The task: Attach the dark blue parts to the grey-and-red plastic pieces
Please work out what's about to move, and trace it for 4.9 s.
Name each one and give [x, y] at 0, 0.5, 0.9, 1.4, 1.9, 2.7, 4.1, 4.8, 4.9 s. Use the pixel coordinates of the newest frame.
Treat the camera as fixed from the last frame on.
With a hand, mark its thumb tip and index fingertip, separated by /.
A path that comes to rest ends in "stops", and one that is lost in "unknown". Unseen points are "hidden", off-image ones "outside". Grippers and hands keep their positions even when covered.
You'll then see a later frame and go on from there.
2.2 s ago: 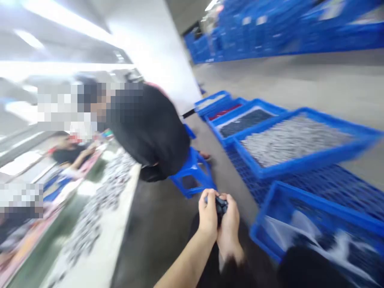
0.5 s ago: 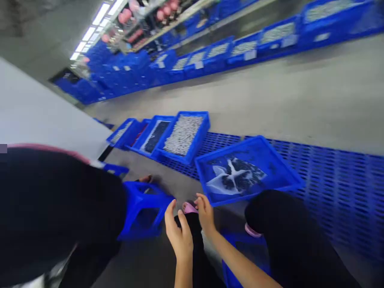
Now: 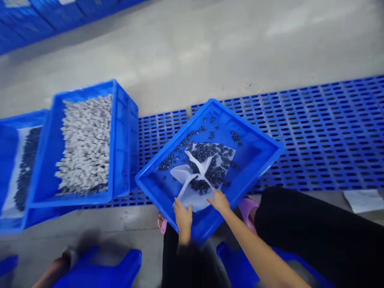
white liner sheet: [199, 178] [198, 186] [195, 202] [203, 205] [208, 206] stops
left hand: [188, 203]/[181, 197] [182, 193]/[187, 199] [183, 221]/[191, 230] unknown
right hand: [210, 190]/[212, 188] [210, 185]/[208, 186] [229, 190]/[228, 187] [244, 188]/[246, 185] [225, 164]/[234, 160] [200, 137]/[197, 135] unknown

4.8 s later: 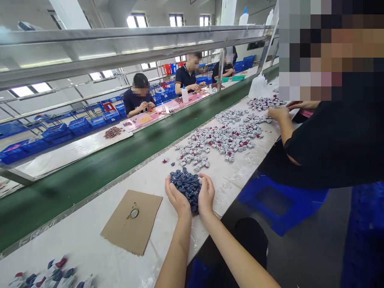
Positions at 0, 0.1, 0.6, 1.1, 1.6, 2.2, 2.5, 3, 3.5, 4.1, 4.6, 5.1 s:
handful of dark blue parts: hidden hidden hidden hidden hidden outside outside hidden outside [188, 190] hidden hidden
left hand: [169, 185]/[170, 176] [168, 186]/[169, 177] [178, 195]/[175, 179] outside outside outside outside unknown
right hand: [204, 179]/[199, 175] [209, 179]/[203, 175] [226, 186]/[221, 180] outside outside outside outside unknown

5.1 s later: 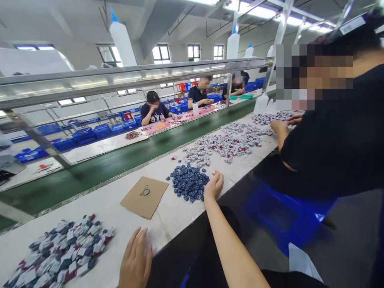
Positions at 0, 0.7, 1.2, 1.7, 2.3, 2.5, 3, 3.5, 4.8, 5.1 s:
grey-and-red plastic piece: hidden hidden [207, 160] [200, 162] [162, 201] [156, 202] [149, 208] [149, 211] [130, 215] [130, 216]
small dark blue part: hidden hidden hidden hidden hidden hidden hidden [187, 185] [141, 206] [145, 185]
left hand: [150, 247]/[150, 229] [156, 240]/[152, 223] [155, 238]/[149, 219] [162, 198]/[165, 195] [163, 201]/[166, 197] [156, 201]/[159, 203] [144, 205]/[146, 205] [143, 210]/[149, 212] [129, 216]/[131, 216] [129, 215]/[131, 216]
right hand: [216, 172]/[218, 170] [213, 173]/[217, 171] [207, 158]/[209, 156] [196, 164]/[198, 162] [166, 200]/[163, 196] [169, 199]/[166, 192] [190, 189]/[189, 182] [188, 186]/[187, 187] [144, 206]/[139, 206] [144, 186]/[144, 184]

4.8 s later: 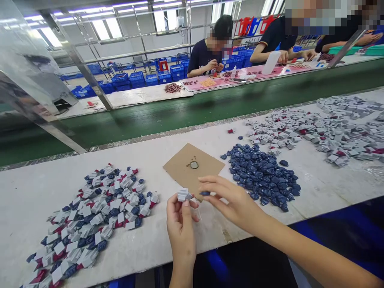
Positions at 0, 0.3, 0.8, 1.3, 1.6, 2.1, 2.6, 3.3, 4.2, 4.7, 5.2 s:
grey-and-red plastic piece: [184, 195] [179, 191] [172, 193] [171, 193] [169, 193] [180, 194] [170, 189] [172, 192] hidden hidden hidden
small dark blue part: [205, 193] [200, 158] [198, 158] [193, 168] [190, 171] [183, 201] [189, 164] [177, 181] hidden hidden hidden
left hand: [185, 198]/[184, 195] [179, 191]/[179, 191] [170, 193]/[173, 194] [170, 194]/[173, 194] [168, 193]/[172, 193] [175, 198]/[176, 192] [171, 190]/[172, 191] [176, 191]/[174, 189] unknown
right hand: [210, 194]/[200, 191] [200, 160]/[198, 155] [195, 160]/[193, 156] [191, 171]/[192, 168] [188, 171]/[189, 173] [184, 202]/[178, 201] [191, 164]/[188, 163] [180, 182]/[175, 180] [236, 180]/[230, 166] [302, 145]/[308, 141] [273, 166]/[270, 158]

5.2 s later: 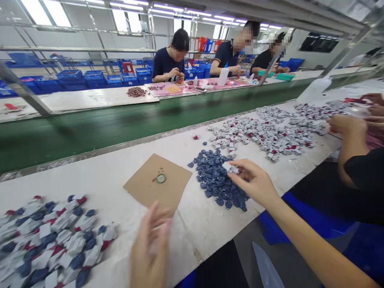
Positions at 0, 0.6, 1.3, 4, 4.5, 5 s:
grey-and-red plastic piece: [231, 168] [149, 235] [114, 256] [118, 245] [115, 239] [112, 248]
small dark blue part: hidden hidden hidden hidden [157, 181] [135, 202]
right hand: [231, 174]/[228, 166] [172, 186]/[168, 175] [225, 143]/[230, 143] unknown

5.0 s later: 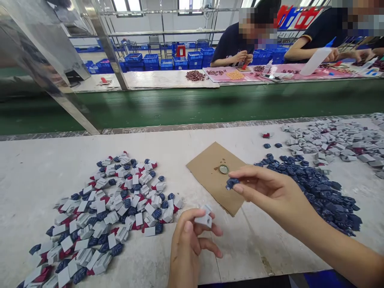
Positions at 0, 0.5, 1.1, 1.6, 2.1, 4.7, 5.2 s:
grey-and-red plastic piece: [204, 217] [200, 214] [205, 220] [210, 223] [188, 224] hidden hidden
small dark blue part: [232, 183] [223, 209] [216, 229] hidden hidden hidden hidden
left hand: [194, 217]/[203, 214] [200, 215]/[199, 213] [202, 217]/[201, 220] [209, 223]/[207, 222] [194, 228]/[187, 215] unknown
right hand: [234, 185]/[229, 177] [229, 216]/[224, 205] [234, 236]/[217, 233] unknown

